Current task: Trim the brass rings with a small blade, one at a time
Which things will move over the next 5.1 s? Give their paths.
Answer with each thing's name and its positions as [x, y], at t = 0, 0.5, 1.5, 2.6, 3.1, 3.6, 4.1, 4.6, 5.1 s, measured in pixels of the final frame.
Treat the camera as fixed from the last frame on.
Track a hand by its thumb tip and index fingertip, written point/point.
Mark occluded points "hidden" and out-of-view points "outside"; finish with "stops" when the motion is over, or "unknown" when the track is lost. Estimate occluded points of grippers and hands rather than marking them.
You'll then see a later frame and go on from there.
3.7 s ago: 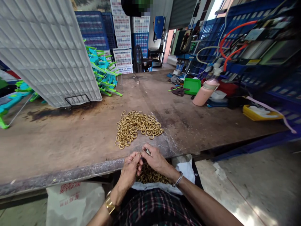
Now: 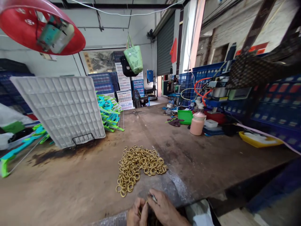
small trimming blade: [153, 198] [156, 197] [150, 209] [154, 174] [155, 174] [155, 174] [167, 198] [164, 203] [161, 209]
brass ring: [145, 202] [149, 207] [147, 207] hidden hidden hidden hidden hidden hidden
brass ring: hidden hidden hidden hidden hidden hidden [159, 208] [155, 214] [154, 215]
left hand: [150, 203]/[148, 212] [150, 205]/[150, 208] [145, 206]/[148, 216] [156, 225]/outside outside/[154, 225] outside [153, 218]/[150, 208] [155, 218]/[157, 222] [154, 215]/[157, 225]
right hand: [149, 197]/[148, 203] [149, 197]/[152, 205] [154, 212]/[149, 212] [156, 175]/[155, 171] [157, 176]/[156, 172] [158, 177]/[156, 174] [161, 202]/[161, 209] [158, 206]/[158, 213] [154, 209]/[157, 219]

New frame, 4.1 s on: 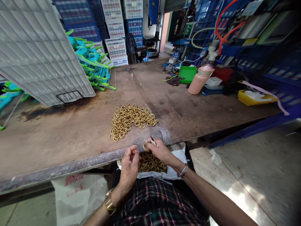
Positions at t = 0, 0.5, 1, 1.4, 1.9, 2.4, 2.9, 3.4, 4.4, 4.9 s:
small trimming blade: [153, 141] [150, 144] [147, 148] [148, 149] [142, 153] [144, 131] [143, 127] [145, 138] [139, 150] [143, 135]
brass ring: [145, 148] [142, 151] [140, 151] [139, 150] [137, 152] [139, 155] [129, 158] hidden hidden hidden
brass ring: hidden hidden hidden hidden hidden hidden [141, 130] [138, 148] [134, 148] [135, 146]
left hand: [139, 153]/[138, 147] [141, 153]/[142, 155] [140, 151]/[142, 156] [138, 152]/[140, 157] [138, 152]/[138, 159] [138, 153]/[141, 157] [132, 148]/[132, 154] [138, 148]/[138, 147] [134, 147]/[134, 152] [134, 149]/[136, 154]
right hand: [147, 144]/[147, 148] [144, 146]/[144, 150] [141, 148]/[143, 153] [143, 147]/[140, 150] [143, 155]/[140, 154] [146, 133]/[145, 129] [144, 129]/[143, 127] [139, 144]/[138, 144] [141, 152]/[138, 150] [146, 136]/[144, 134]

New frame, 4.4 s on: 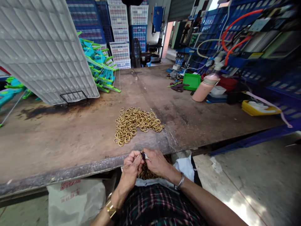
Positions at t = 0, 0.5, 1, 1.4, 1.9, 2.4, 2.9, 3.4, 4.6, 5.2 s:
small trimming blade: [145, 156] [149, 140] [147, 128] [151, 138] [148, 144] [149, 142] [148, 144] [148, 145] [145, 143] [142, 126]
brass ring: hidden hidden hidden [145, 140] [139, 149] [139, 148] [141, 150] [142, 151] [144, 154] hidden
handful of brass rings: hidden hidden [134, 167] [135, 161] hidden hidden hidden hidden hidden [131, 161]
left hand: [142, 153]/[142, 159] [143, 156]/[144, 161] [139, 155]/[139, 154] [136, 148]/[137, 152] [140, 147]/[139, 152] [138, 148]/[138, 151] [140, 150]/[139, 155] [141, 151]/[142, 156] [142, 154]/[141, 162] [134, 151]/[134, 151]
right hand: [148, 158]/[144, 157] [152, 142]/[149, 139] [148, 131]/[147, 128] [148, 138]/[145, 139] [142, 146]/[141, 148] [142, 147]/[142, 147] [143, 146]/[143, 149] [142, 147]/[145, 152] [149, 147]/[146, 145] [143, 128]/[143, 127]

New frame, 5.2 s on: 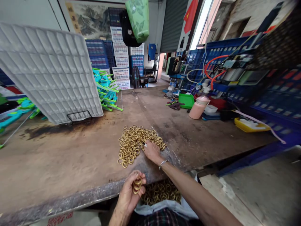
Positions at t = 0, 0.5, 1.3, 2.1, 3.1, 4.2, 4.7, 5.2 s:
small trimming blade: [145, 145] [148, 156] [149, 160] [145, 167] [144, 172] [148, 147] [152, 156] [150, 159]
brass ring: hidden [143, 155] [141, 167] [142, 169] [141, 171] hidden hidden hidden
brass ring: hidden hidden hidden hidden hidden [146, 148] [145, 165] [144, 166]
left hand: [139, 173]/[139, 173] [139, 162]/[139, 163] [141, 167]/[142, 172] [144, 170]/[143, 177] [142, 171]/[141, 178] [139, 168]/[137, 169] [144, 167]/[145, 164] [144, 167]/[145, 170]
right hand: [146, 146]/[146, 145] [146, 157]/[144, 156] [143, 161]/[143, 167] [149, 170]/[145, 168] [146, 174]/[143, 172] [150, 149]/[148, 148] [148, 164]/[146, 163] [146, 163]/[147, 167]

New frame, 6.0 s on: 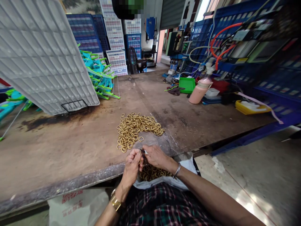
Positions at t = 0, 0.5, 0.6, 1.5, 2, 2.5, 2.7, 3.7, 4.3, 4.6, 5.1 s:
small trimming blade: [144, 153] [143, 138] [141, 138] [146, 147] [148, 145] [142, 153] [142, 153] [143, 136] [149, 144] stops
brass ring: [141, 139] [141, 139] [141, 140] [140, 152] [140, 151] [139, 151] [139, 152] hidden hidden hidden hidden
brass ring: hidden hidden hidden hidden hidden hidden hidden [138, 136] [142, 148] stops
left hand: [141, 152]/[141, 157] [137, 152]/[138, 158] [136, 152]/[136, 157] [139, 151]/[140, 154] [140, 151]/[140, 154] [139, 151]/[139, 155] [139, 152]/[139, 156] [134, 151]/[134, 154] [140, 148]/[140, 152] [143, 148]/[143, 151] [144, 148]/[145, 152]
right hand: [147, 155]/[144, 152] [144, 140]/[143, 137] [141, 139]/[142, 136] [141, 148]/[142, 151] [143, 146]/[143, 151] [145, 155]/[142, 153] [145, 155]/[142, 153] [140, 137]/[139, 138] [144, 147]/[146, 151] [146, 147]/[148, 151] [147, 145]/[145, 148]

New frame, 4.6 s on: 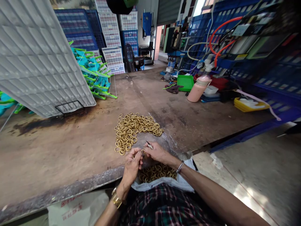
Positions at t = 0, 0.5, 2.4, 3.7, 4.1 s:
small trimming blade: [150, 145] [150, 145] [135, 139] [143, 145] [146, 144]
left hand: [142, 151]/[142, 153] [142, 151]/[143, 155] [135, 154]/[135, 160] [138, 151]/[140, 151] [137, 150]/[139, 154]
right hand: [145, 149]/[147, 153] [145, 147]/[144, 150] [137, 140]/[135, 137] [139, 146]/[140, 150] [141, 144]/[140, 148]

